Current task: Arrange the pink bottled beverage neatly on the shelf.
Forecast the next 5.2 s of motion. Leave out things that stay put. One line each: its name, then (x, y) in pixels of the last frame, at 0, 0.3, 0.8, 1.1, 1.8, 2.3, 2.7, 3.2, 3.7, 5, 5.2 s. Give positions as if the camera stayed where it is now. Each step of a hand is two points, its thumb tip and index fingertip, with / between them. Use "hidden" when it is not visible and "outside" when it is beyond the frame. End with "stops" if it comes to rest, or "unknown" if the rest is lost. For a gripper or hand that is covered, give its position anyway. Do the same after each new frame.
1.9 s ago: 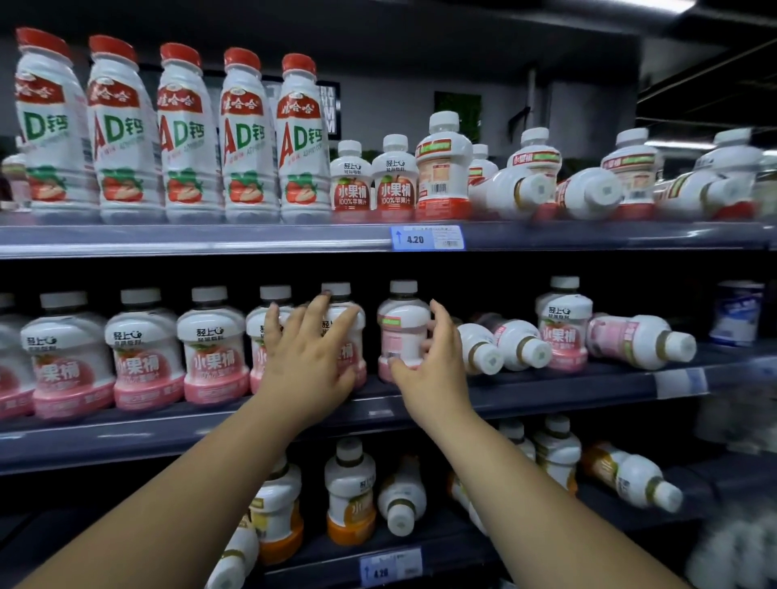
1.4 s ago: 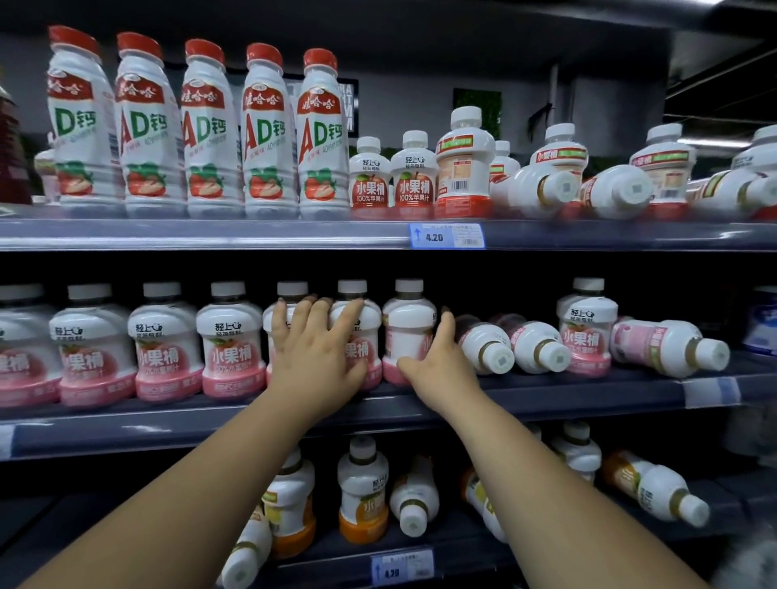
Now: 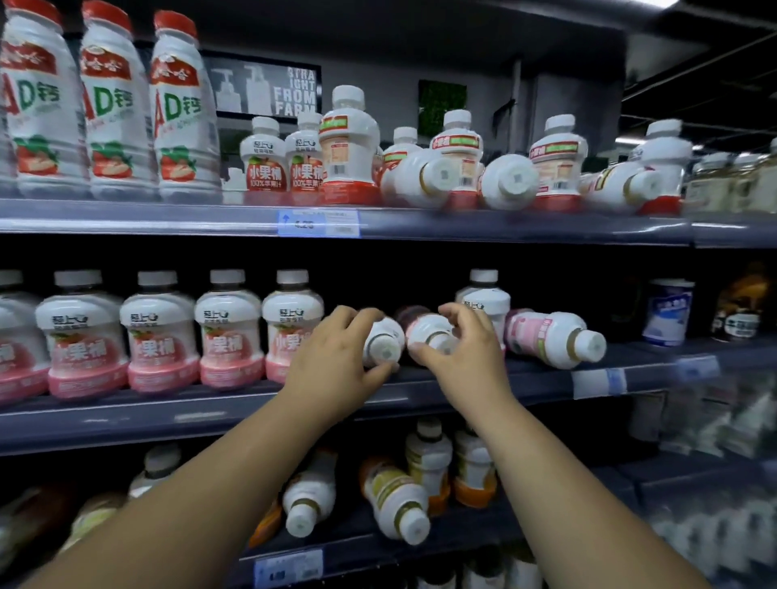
white and pink peach juice bottle: (380, 340) (385, 337) (385, 319) (376, 321) (364, 325) (350, 322) stops
white and pink peach juice bottle: (427, 332) (430, 335) (431, 322) (422, 322) (421, 319) (421, 319) (421, 319) (421, 319) (424, 317) (408, 322) (410, 321)
left hand: (394, 366)/(379, 321) (410, 363)/(374, 337) (403, 320)/(372, 306) (388, 264)/(357, 259) (351, 330)/(322, 289) (310, 346)/(296, 291) (309, 351)/(295, 292) (312, 354)/(298, 291) (376, 350)/(361, 293) stops
right hand: (411, 348)/(437, 313) (417, 353)/(444, 335) (413, 326)/(448, 305) (414, 269)/(443, 261) (383, 344)/(386, 315) (344, 347)/(393, 302) (334, 348)/(379, 321) (331, 358)/(370, 335) (395, 345)/(447, 298) (393, 356)/(439, 305) (395, 359)/(436, 303)

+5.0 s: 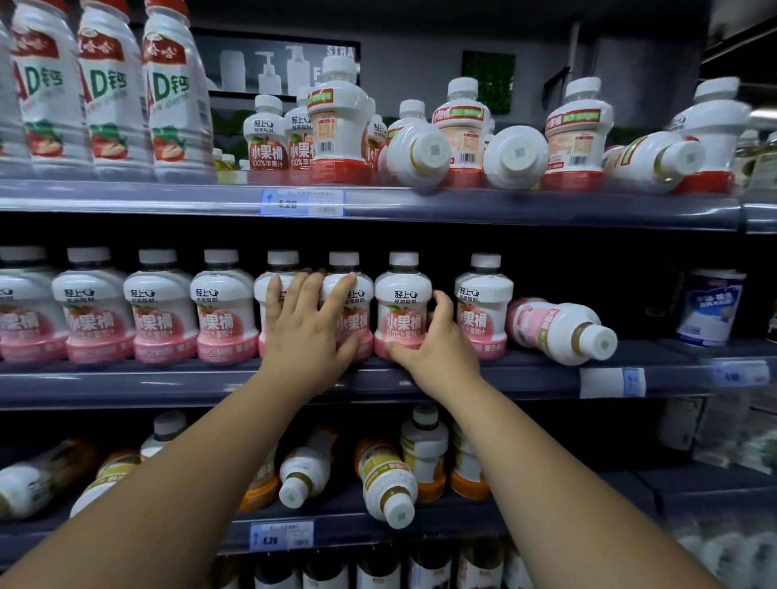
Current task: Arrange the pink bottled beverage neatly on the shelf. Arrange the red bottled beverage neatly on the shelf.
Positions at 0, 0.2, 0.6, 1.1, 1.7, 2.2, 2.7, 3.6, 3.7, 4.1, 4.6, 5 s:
white and pink peach juice bottle: (483, 306) (483, 306) (483, 306) (483, 306) (501, 305) (501, 307) (500, 306) (457, 310) stops
white and pink peach juice bottle: (559, 329) (559, 329) (559, 329) (558, 328) (564, 307) (565, 308) (559, 307) (521, 306) (507, 321) stops
left hand: (359, 331)/(344, 277) (362, 330)/(348, 276) (475, 363)/(470, 300) (528, 351)/(509, 288) (529, 334)/(480, 266) (542, 333)/(488, 309) (543, 343)/(491, 310) (468, 355)/(445, 284) (473, 358)/(450, 286) (479, 313)/(446, 249) (430, 191)/(412, 107) (368, 162)/(324, 83)
right hand: (383, 340)/(437, 289) (384, 344)/(433, 287) (487, 349)/(518, 299) (548, 364)/(593, 309) (560, 308)/(592, 269) (560, 344)/(581, 289) (553, 346)/(579, 291) (507, 344)/(548, 271) (497, 348)/(521, 277) (492, 308)/(502, 251) (436, 181)/(453, 117) (424, 172)/(427, 114)

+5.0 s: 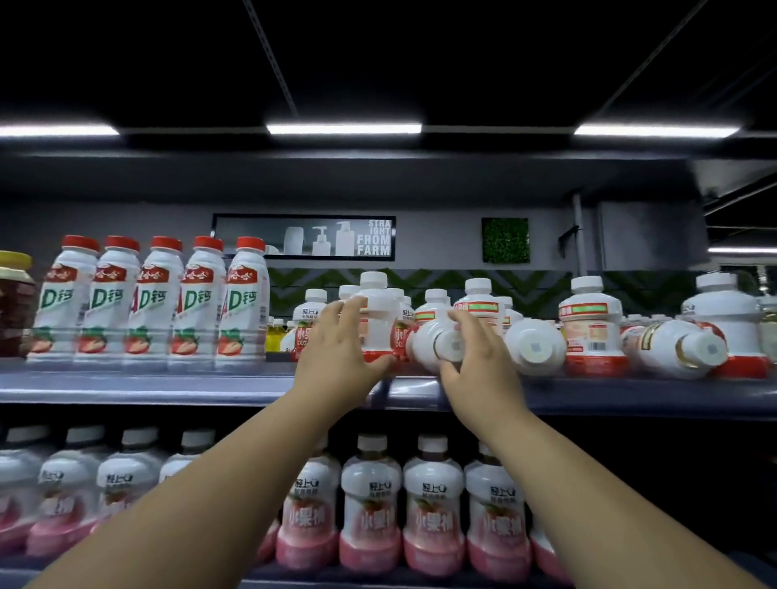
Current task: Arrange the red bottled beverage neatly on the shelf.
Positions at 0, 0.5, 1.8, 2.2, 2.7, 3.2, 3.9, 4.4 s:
white and red apple juice bottle: (374, 321) (353, 320) (335, 322) (334, 322) (332, 323) (325, 323) (318, 321) (318, 321)
white and red apple juice bottle: (433, 344) (407, 325) (386, 322) (386, 321) (382, 322) (376, 322) stops
left hand: (396, 355)/(360, 294) (366, 335)/(331, 280) (359, 345)/(318, 302) (357, 344)/(320, 309) (351, 346)/(315, 297) (345, 338)/(303, 291) (373, 343)/(352, 280) (414, 336)/(392, 289)
right hand: (448, 363)/(446, 314) (398, 316)/(415, 293) (363, 344)/(408, 283) (367, 342)/(408, 285) (355, 351)/(401, 285) (364, 352)/(392, 284) (423, 333)/(460, 281) (456, 324)/(477, 269)

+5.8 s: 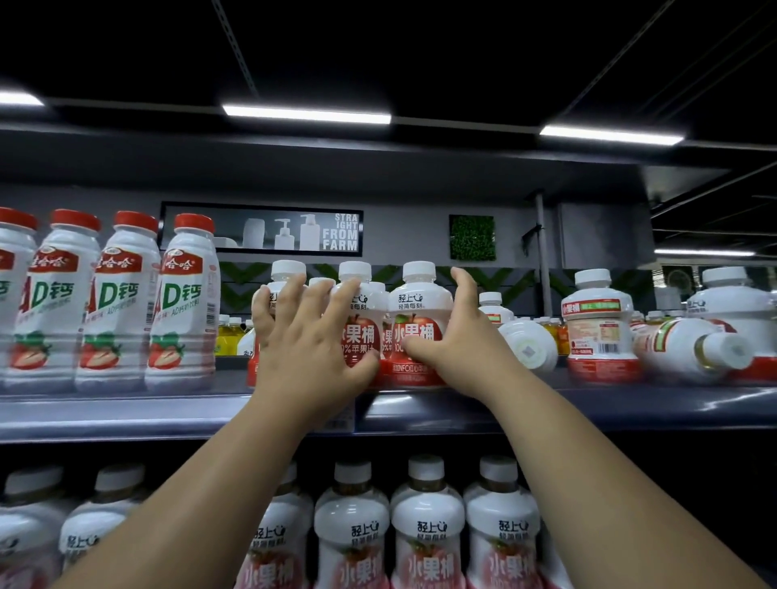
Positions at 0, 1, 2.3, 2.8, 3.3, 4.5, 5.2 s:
white and red apple juice bottle: (527, 347) (534, 345) (501, 324) (490, 325) stops
white and red apple juice bottle: (597, 325) (597, 325) (597, 325) (597, 325) (597, 325) (597, 325) (578, 324)
white and red apple juice bottle: (690, 350) (690, 350) (690, 350) (690, 350) (690, 350) (686, 348) (656, 322)
left hand: (375, 349)/(354, 278) (489, 349)/(459, 292) (473, 343)/(440, 289) (459, 347)/(430, 286) (457, 351)/(428, 286) (666, 357)/(621, 286) (611, 341)/(551, 274)
right hand: (402, 340)/(454, 265) (508, 360)/(536, 323) (491, 344)/(517, 280) (483, 344)/(511, 287) (477, 354)/(507, 294) (708, 363)/(710, 317) (666, 295)/(660, 274)

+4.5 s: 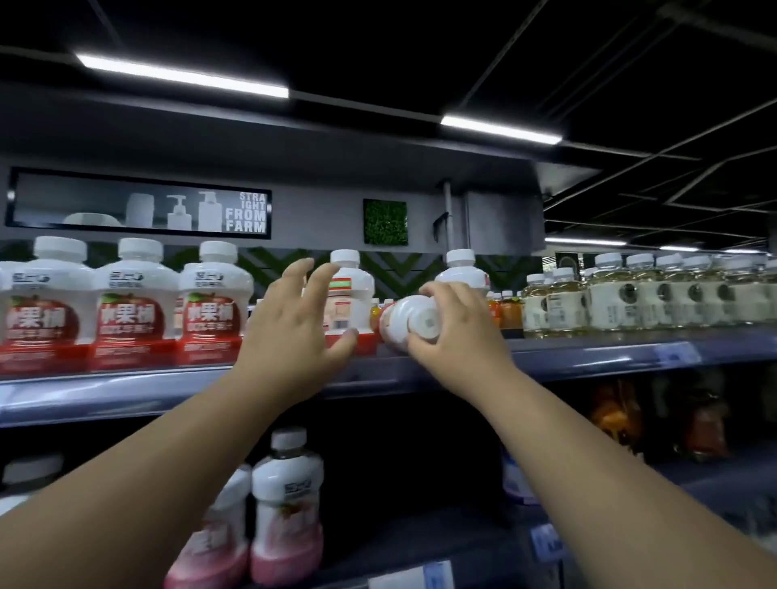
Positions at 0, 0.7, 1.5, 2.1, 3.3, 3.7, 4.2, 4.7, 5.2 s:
white and red apple juice bottle: (346, 302) (323, 302) (318, 304) (308, 301) stops
white and red apple juice bottle: (409, 322) (391, 298) (375, 303) (375, 299) (374, 303) (347, 302) (371, 324) stops
white and red apple juice bottle: (463, 289) (463, 289) (463, 289) (463, 289) (463, 289) (463, 289) (463, 289) (425, 301) (403, 300)
left hand: (354, 330)/(333, 265) (343, 317)/(296, 253) (336, 316)/(270, 257) (250, 324)/(224, 255) (323, 316)/(305, 255) (309, 322)/(296, 261) (372, 314)/(357, 261) (370, 324)/(349, 270) (372, 327)/(351, 270)
right hand: (405, 334)/(420, 293) (382, 274)/(391, 254) (355, 320)/(400, 267) (300, 325)/(343, 255) (352, 325)/(404, 262) (336, 331)/(372, 261) (415, 296)/(439, 243) (415, 315)/(441, 287) (386, 313)/(433, 272)

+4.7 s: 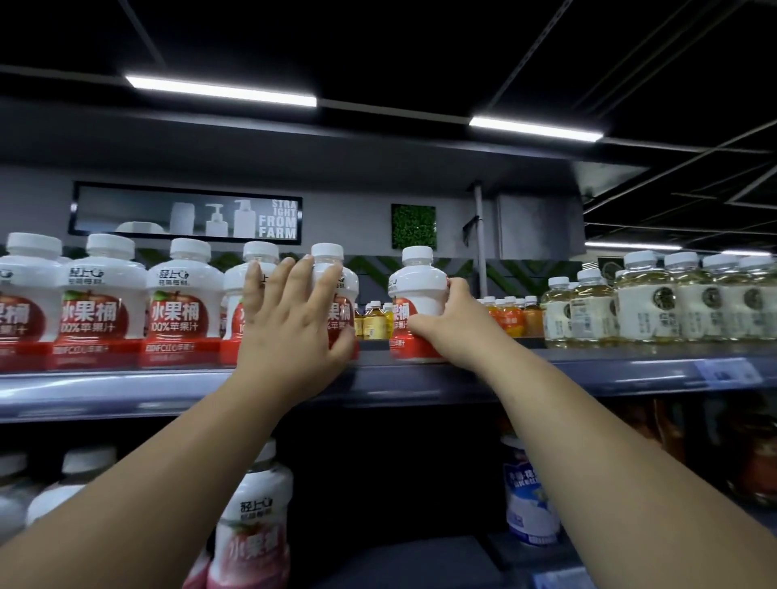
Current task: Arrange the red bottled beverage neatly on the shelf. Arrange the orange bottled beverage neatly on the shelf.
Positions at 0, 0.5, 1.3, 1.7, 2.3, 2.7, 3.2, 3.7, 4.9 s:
white and red apple juice bottle: (418, 304) (392, 302) (396, 307) (389, 304) (389, 304) hidden hidden hidden hidden
left hand: (349, 327)/(330, 269) (351, 331)/(333, 268) (344, 351)/(325, 287) (278, 467)/(265, 383) outside outside outside outside outside
right hand: (403, 319)/(438, 289) (369, 316)/(430, 272) (383, 343)/(415, 281) (345, 467)/(355, 406) outside outside outside outside outside

